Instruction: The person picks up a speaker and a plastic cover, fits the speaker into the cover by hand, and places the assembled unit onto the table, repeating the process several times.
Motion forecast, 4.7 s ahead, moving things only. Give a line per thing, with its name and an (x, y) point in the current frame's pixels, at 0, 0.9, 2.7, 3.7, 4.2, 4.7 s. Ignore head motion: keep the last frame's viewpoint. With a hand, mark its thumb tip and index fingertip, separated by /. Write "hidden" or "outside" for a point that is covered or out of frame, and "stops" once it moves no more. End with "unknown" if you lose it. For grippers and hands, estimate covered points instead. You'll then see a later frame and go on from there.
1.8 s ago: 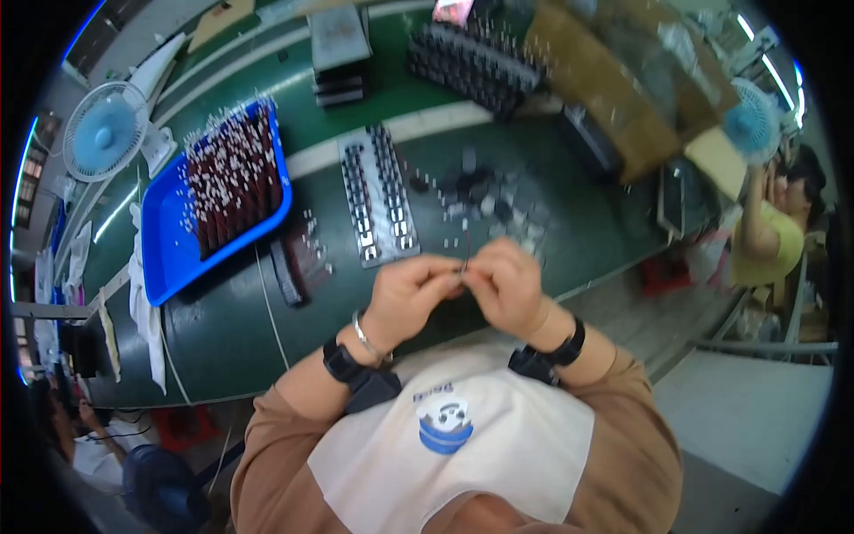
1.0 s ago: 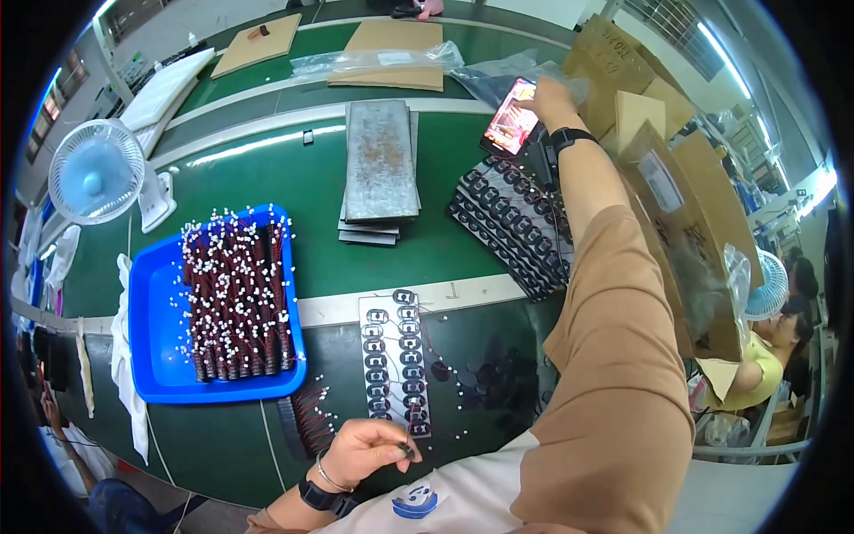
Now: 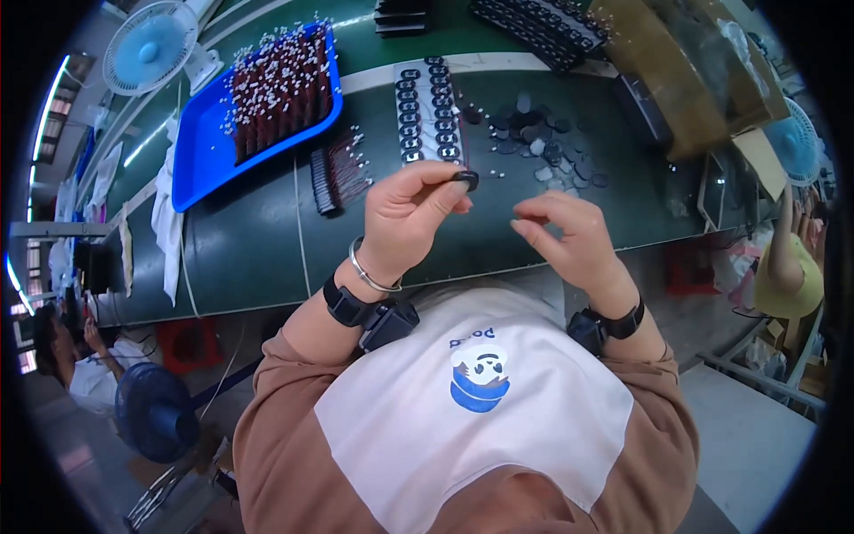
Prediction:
small black oval speaker with cover: (464, 179) (407, 234) (409, 177) (403, 180) hidden hidden
left hand: (459, 189)/(463, 173) (402, 243)/(397, 221) (416, 184)/(410, 172) (414, 187)/(408, 167) (404, 173)/(400, 149) (413, 74)/(410, 59)
right hand: (522, 227)/(523, 214) (421, 233)/(423, 233) (489, 227)/(489, 221) (445, 161)/(444, 156) (626, 170)/(629, 165) (649, 189)/(652, 185)

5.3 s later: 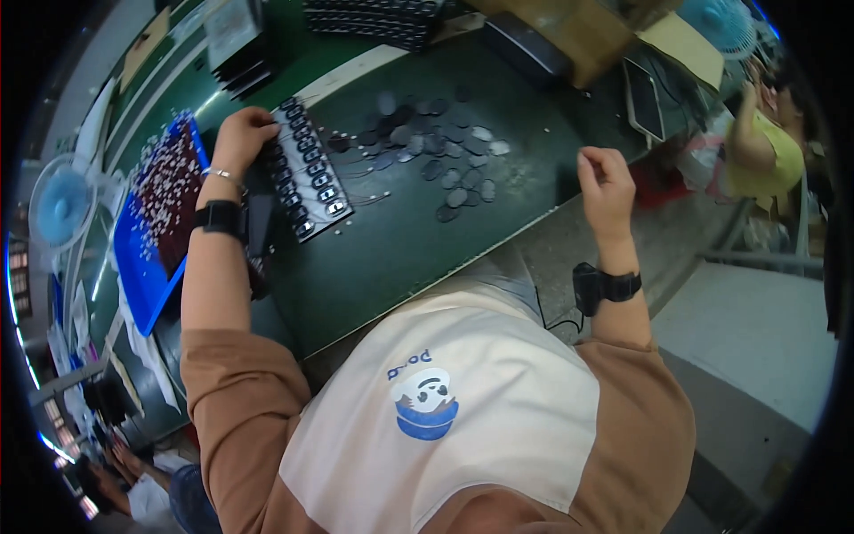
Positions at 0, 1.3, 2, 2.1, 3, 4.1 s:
small oval wired speaker: (272, 123) (395, 258) (389, 275) (389, 274) (390, 272) (399, 268)
left hand: (276, 127)/(269, 121) (393, 246)/(401, 238) (403, 276)/(409, 256) (403, 276)/(409, 256) (402, 272)/(406, 254) (408, 265)/(407, 248)
right hand: (585, 158)/(586, 152) (418, 262)/(410, 250) (423, 267)/(421, 264) (423, 267)/(421, 264) (429, 269)/(425, 262) (426, 275)/(418, 253)

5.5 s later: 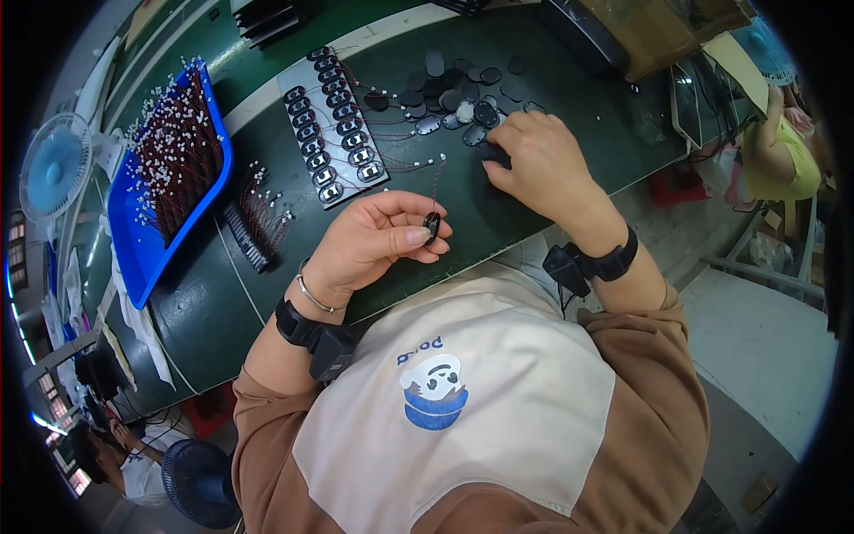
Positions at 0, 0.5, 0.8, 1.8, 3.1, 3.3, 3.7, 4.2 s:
small oval wired speaker: (431, 226) (430, 223) (413, 201) (410, 199) (418, 203) (419, 202) (415, 200) (422, 205)
black oval plastic cover: (475, 135) (472, 136) (452, 161) (445, 199) (423, 202) (422, 202) (416, 198) (422, 204)
left hand: (420, 230)/(438, 208) (418, 226)/(436, 205) (404, 203)/(418, 176) (395, 202)/(414, 177) (402, 201)/(417, 185) (405, 200)/(417, 186) (413, 211)/(418, 189) (416, 219)/(410, 198)
right hand: (495, 160)/(499, 142) (490, 148)/(489, 136) (465, 163)/(462, 170) (453, 223)/(445, 178) (434, 223)/(420, 181) (432, 221)/(420, 181) (429, 219)/(422, 187) (434, 216)/(433, 194)

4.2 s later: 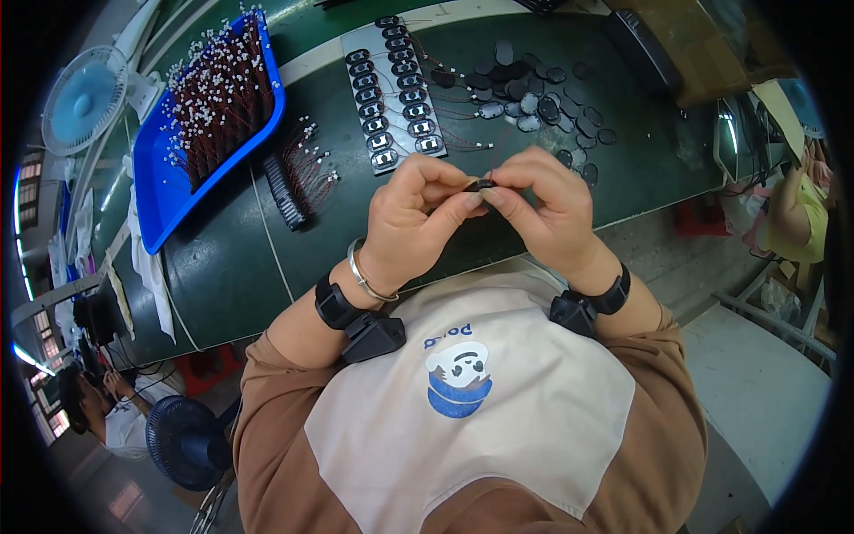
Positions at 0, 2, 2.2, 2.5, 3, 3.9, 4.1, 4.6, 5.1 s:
small oval wired speaker: (356, 56) (346, 55) (347, 55) (349, 52) (491, 219) (491, 234) stops
left hand: (472, 198)/(469, 177) (362, 62)/(347, 56) (353, 64)/(337, 55) (358, 62)/(350, 56) (488, 218)/(491, 208) (496, 239)/(503, 228) (498, 239)/(503, 228) (497, 232)/(499, 223) (500, 232)/(503, 215)
right hand: (491, 198)/(495, 177) (521, 199)/(528, 198) (520, 198)/(527, 197) (524, 203)/(527, 196) (512, 230)/(519, 208) (518, 239)/(519, 233) (518, 237)/(519, 231) (522, 236)/(519, 231) (519, 245)/(522, 224)

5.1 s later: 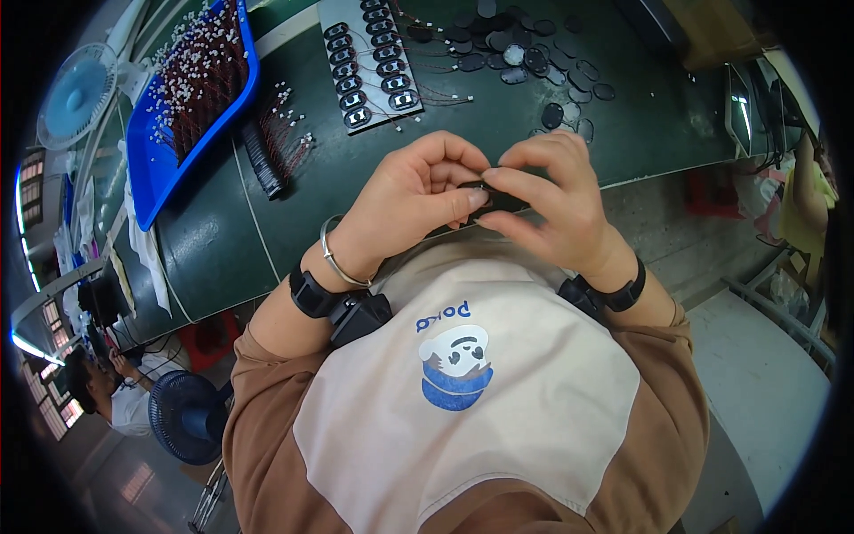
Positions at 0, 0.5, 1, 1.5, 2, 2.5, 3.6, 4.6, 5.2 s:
small oval wired speaker: (474, 191) (459, 241) (464, 182) (478, 166) (483, 145) (486, 171) (470, 132) stops
black oval plastic cover: (541, 138) (541, 138) (536, 139) (523, 147) (501, 136) (507, 164) (490, 136) (487, 133) (482, 137)
left hand: (480, 187)/(484, 170) (451, 230)/(462, 224) (451, 181)/(478, 164) (474, 168)/(486, 147) (477, 158)/(490, 128) (473, 174)/(494, 153) (446, 121)/(483, 116) (458, 123)/(482, 120) (466, 138)/(481, 124)
right hand: (504, 203)/(503, 178) (484, 244)/(475, 219) (552, 163)/(555, 135) (545, 164)/(539, 151) (505, 138)/(508, 139) (501, 129)/(506, 144) (491, 166)/(487, 115) (487, 158)/(486, 112) (486, 158)/(488, 116)

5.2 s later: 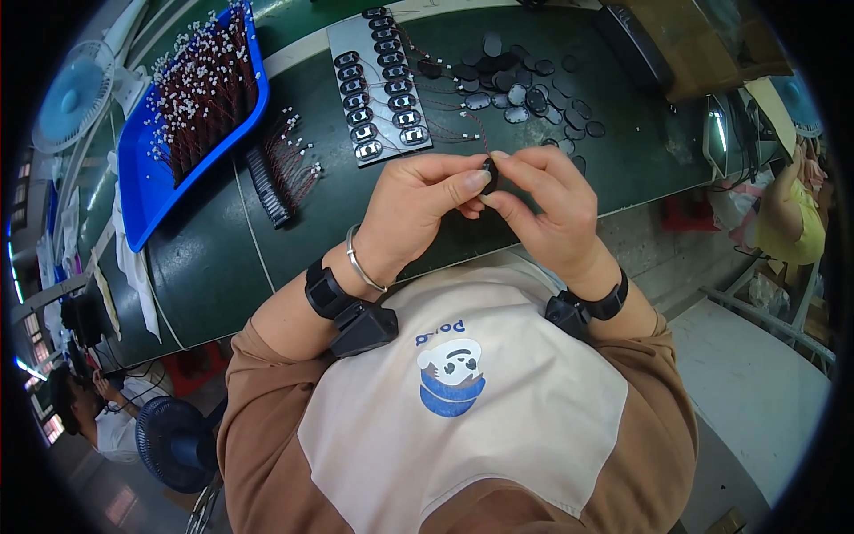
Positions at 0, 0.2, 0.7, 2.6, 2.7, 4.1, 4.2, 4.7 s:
small oval wired speaker: (347, 59) (347, 59) (347, 59) (340, 52) (335, 57) (470, 207) (473, 209) (481, 211)
left hand: (478, 177)/(489, 163) (481, 182)/(487, 167) (472, 181)/(478, 165) (343, 69)/(355, 52) (341, 74)/(348, 57) (473, 209)/(480, 192) (476, 213)/(482, 196) (481, 215)/(486, 198)

